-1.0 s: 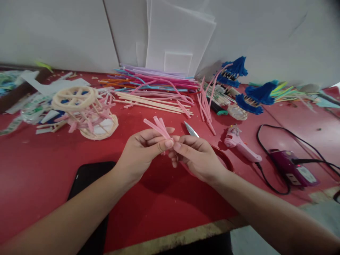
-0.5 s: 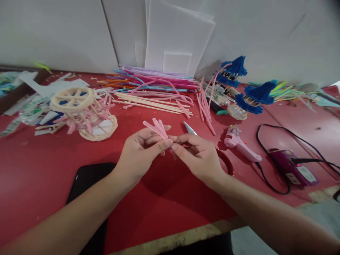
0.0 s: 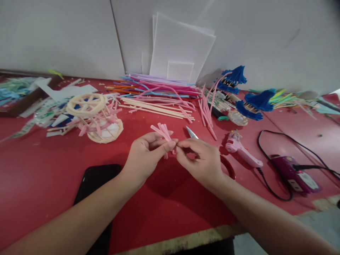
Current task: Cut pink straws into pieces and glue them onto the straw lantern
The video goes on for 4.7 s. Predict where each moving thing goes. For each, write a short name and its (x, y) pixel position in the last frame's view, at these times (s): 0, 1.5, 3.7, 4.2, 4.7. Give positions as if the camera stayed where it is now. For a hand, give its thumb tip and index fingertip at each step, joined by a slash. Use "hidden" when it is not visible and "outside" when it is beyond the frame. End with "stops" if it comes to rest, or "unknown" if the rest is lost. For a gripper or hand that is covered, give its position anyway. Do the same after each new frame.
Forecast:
bunch of short pink straw pieces: (165, 137) (166, 138) (161, 154) (167, 138) (166, 135)
single short pink straw piece: hidden hidden (124, 116) (177, 145) (177, 148)
left hand: (178, 142)/(173, 141) (178, 147)/(171, 146) (169, 140)/(163, 140) (181, 146)/(176, 143) (178, 141)/(173, 132)
right hand: (179, 148)/(177, 153) (180, 149)/(177, 154) (128, 121)/(129, 129) (183, 149)/(181, 154) (180, 148)/(178, 154)

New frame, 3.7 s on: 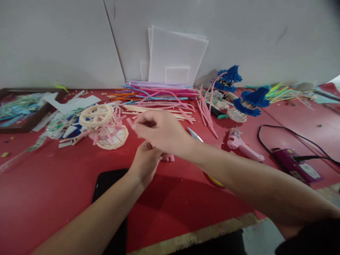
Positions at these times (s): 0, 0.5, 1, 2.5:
bunch of short pink straw pieces: (167, 155) (171, 141) (170, 138) (173, 139)
single short pink straw piece: (131, 124) (181, 146) (181, 149) hidden
left hand: (173, 142)/(167, 143) (185, 146)/(179, 144) (182, 142)/(176, 134) (185, 145)/(176, 143)
right hand: (135, 128)/(136, 135) (186, 149)/(185, 154) (184, 148)/(182, 154) (181, 151)/(181, 157)

